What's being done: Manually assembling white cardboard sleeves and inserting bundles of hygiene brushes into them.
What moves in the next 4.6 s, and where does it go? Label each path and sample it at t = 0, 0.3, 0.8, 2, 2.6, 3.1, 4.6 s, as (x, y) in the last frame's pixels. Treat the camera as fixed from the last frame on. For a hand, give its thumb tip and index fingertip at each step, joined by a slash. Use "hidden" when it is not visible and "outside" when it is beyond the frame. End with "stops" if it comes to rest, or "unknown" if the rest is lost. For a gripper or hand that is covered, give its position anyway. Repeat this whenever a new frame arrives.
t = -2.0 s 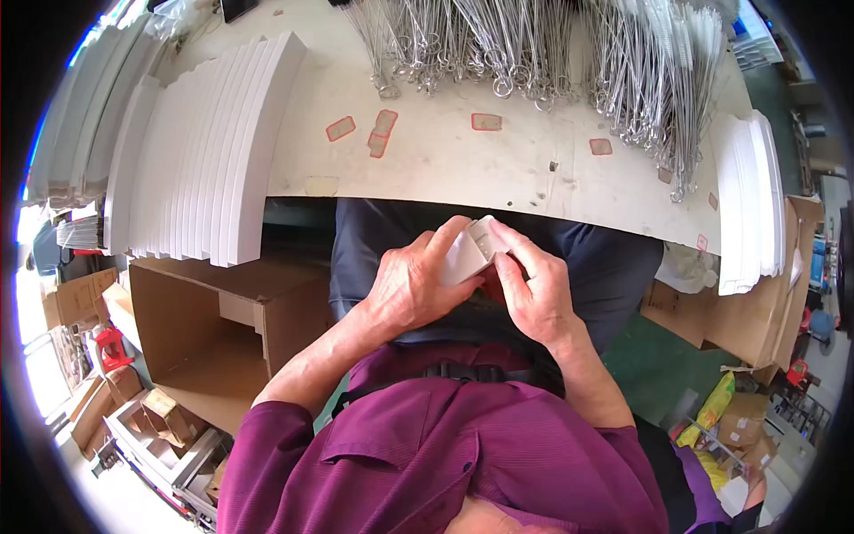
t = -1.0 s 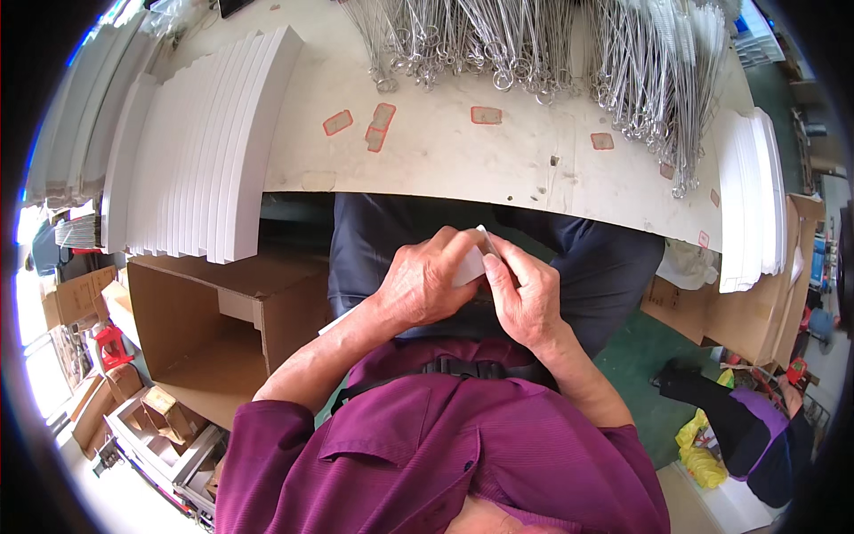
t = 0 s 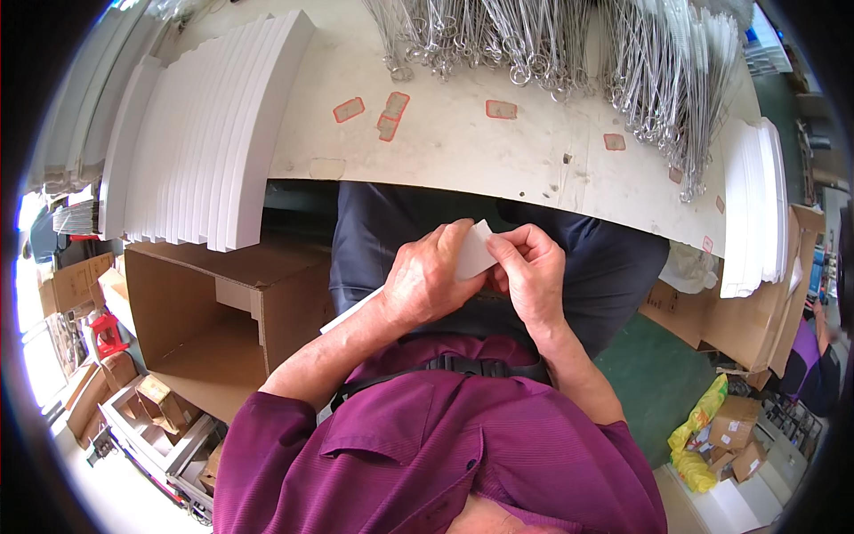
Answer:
long white cardboard box: (416, 280) (416, 281) (441, 263) (144, 175) (134, 123) (117, 137) (117, 137)
left hand: (480, 268)/(470, 222) (481, 270)/(471, 224) (468, 261)/(460, 214) (176, 195)/(154, 177) (143, 129)/(131, 126) (356, 161)/(353, 130) (520, 242)/(545, 200)
right hand: (491, 238)/(495, 247) (492, 237)/(493, 245) (464, 266)/(476, 219) (534, 154)/(526, 148) (539, 166)/(539, 164) (669, 189)/(679, 181) (615, 236)/(637, 187)

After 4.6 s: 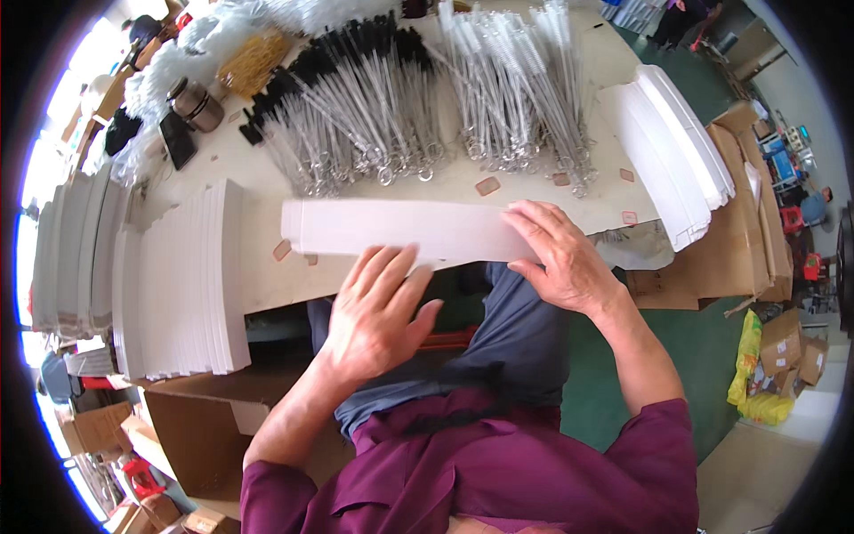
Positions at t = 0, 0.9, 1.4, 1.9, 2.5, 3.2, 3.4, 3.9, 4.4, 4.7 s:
long white cardboard box: (414, 230) (380, 248) (377, 247) (384, 250) (406, 256) (398, 250) (398, 249) (400, 240) (405, 249) (415, 247)
left hand: (428, 305)/(425, 266) (437, 257)/(439, 205) (436, 259)/(437, 209) (438, 262)/(440, 214) (426, 280)/(417, 228) (411, 276)/(393, 221) (410, 273)/(394, 221) (411, 260)/(395, 218) (413, 293)/(382, 231) (365, 289)/(325, 238)
right hand: (518, 262)/(511, 214) (488, 254)/(498, 221) (492, 239)/(486, 231) (503, 233)/(495, 232) (484, 270)/(476, 221) (462, 266)/(449, 212) (463, 259)/(449, 213) (463, 248)/(443, 213) (451, 279)/(447, 217) (489, 262)/(501, 199)

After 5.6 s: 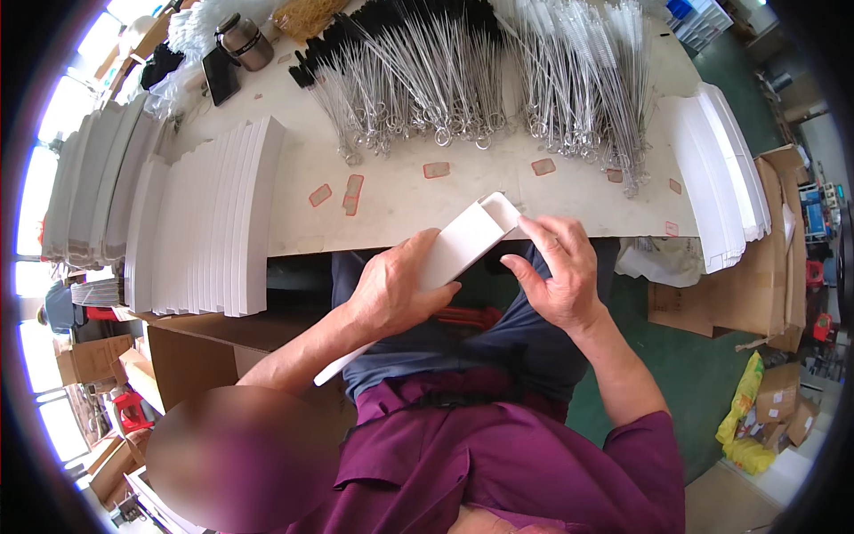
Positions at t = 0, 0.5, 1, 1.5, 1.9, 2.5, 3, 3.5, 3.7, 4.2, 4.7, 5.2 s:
long white cardboard box: (420, 274) (424, 296) (423, 319) (440, 317) (444, 314) (424, 325) (439, 311) (439, 311) (420, 311) (395, 209) stops
left hand: (452, 291)/(441, 238) (462, 301)/(455, 240) (475, 303)/(461, 268) (483, 311)/(453, 258) (484, 313)/(454, 293) (475, 316)/(458, 283) (469, 307)/(447, 270) (465, 305)/(450, 268) (463, 310)/(441, 258) (394, 232)/(388, 186) (446, 158)/(429, 143) (435, 126)/(419, 119)
right hand: (506, 262)/(515, 222) (484, 272)/(485, 265) (476, 282)/(477, 258) (470, 285)/(468, 275) (475, 282)/(477, 286) (480, 281)/(482, 287) (458, 297)/(463, 266) (459, 300)/(460, 272) (489, 265)/(488, 239) (509, 207)/(520, 179) (499, 206)/(511, 184) (498, 208)/(512, 186)

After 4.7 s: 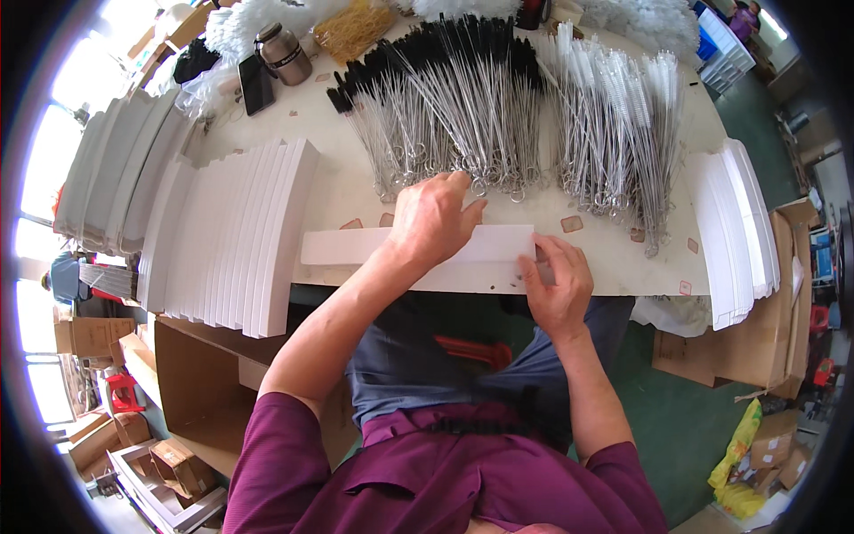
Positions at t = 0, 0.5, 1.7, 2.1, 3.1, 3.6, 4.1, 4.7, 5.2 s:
bunch of black-bristled wire brushes: hidden (445, 125) (376, 37) (505, 141) (640, 244) (646, 253) (666, 262) (648, 246) (671, 261)
left hand: (479, 205)/(463, 188) (470, 172)/(455, 161) (325, 56)/(321, 64) (433, 254)/(414, 256) (573, 275)/(566, 272) (607, 204)/(607, 190) (612, 227)/(607, 215) (626, 248)/(620, 237) (642, 267)/(634, 267)
right hand: (525, 258)/(539, 237) (524, 260)/(540, 240) (436, 173)/(448, 127) (553, 132)/(462, 124) (654, 223)/(636, 211) (655, 238)/(638, 232) (664, 246)/(654, 254) (640, 253)/(639, 261) (659, 260)/(644, 267)

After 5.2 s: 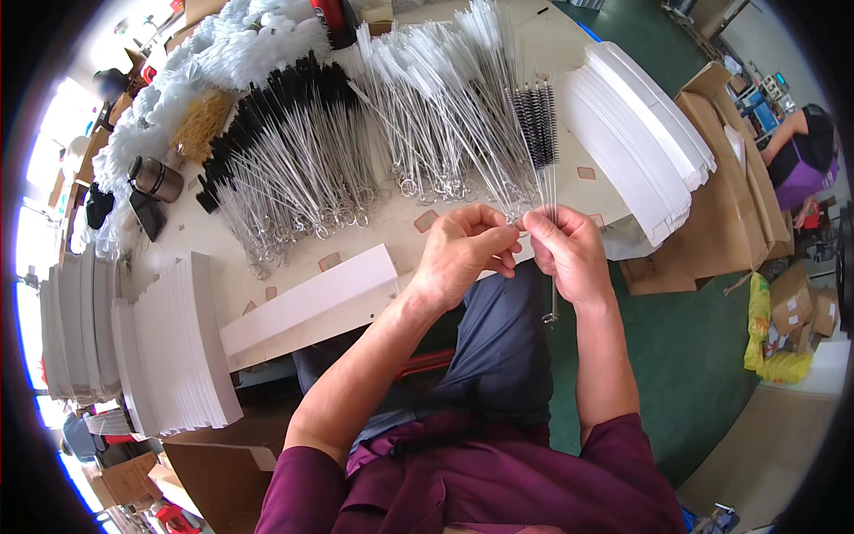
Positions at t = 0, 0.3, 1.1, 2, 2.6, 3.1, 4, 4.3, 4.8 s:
long white cardboard box: (310, 298) (310, 298) (310, 298) (310, 298) (310, 298) (310, 298) (308, 299) (326, 307) (212, 269)
bunch of black-bristled wire brushes: (548, 207) (535, 201) (499, 132) (359, 285) (351, 283) (370, 290) (435, 291) (472, 283) (457, 290)
bunch of white-bristled wire brushes: hidden (413, 153) (210, 260) (337, 299) (335, 310) (352, 301) (433, 295) (474, 287) (461, 298)
left hand: (513, 230)/(508, 233) (437, 222)/(429, 219) (125, 157)/(140, 132) (240, 230)/(244, 220) (244, 247)/(247, 233) (246, 234)/(247, 229) (320, 319)/(283, 275) (333, 344)/(294, 295) (236, 314)/(248, 301)
right hand: (532, 212)/(521, 227) (529, 185)/(508, 202) (484, 119)/(469, 137) (357, 277)/(342, 308) (350, 281)/(336, 316) (372, 296)/(362, 321) (431, 295)/(429, 319) (468, 280)/(465, 307) (460, 294)/(464, 322)

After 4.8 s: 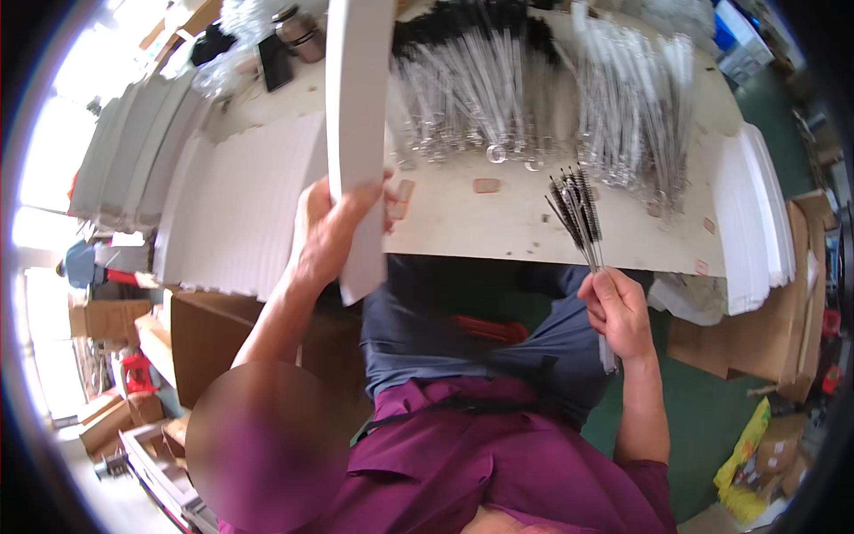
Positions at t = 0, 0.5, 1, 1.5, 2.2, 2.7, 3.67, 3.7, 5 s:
long white cardboard box: (358, 133) (336, 150) (333, 163) (352, 167) (391, 207) (411, 285) (427, 313) (426, 313) (429, 320)
bunch of black-bristled wire brushes: (594, 267) (514, 294) (503, 299) (508, 276) hidden hidden hidden hidden hidden
bunch of white-bristled wire brushes: (594, 275) (517, 298) (509, 306) (525, 287) hidden hidden (519, 287) (521, 287) (518, 293)
left hand: (375, 187)/(384, 182) (346, 130)/(367, 114) (330, 146)/(360, 125) (354, 150)/(387, 132) (411, 206)/(450, 199) (477, 332)/(496, 272) (477, 314)/(476, 275) (475, 313)/(474, 275) (471, 321)/(473, 277)
right hand: (598, 271)/(583, 298) (521, 302)/(514, 330) (518, 303)/(513, 341) (528, 285)/(529, 322) (501, 248)/(498, 241) (510, 281)/(528, 290) (532, 250)/(535, 260) (535, 251)/(536, 260) (535, 269)/(534, 265)

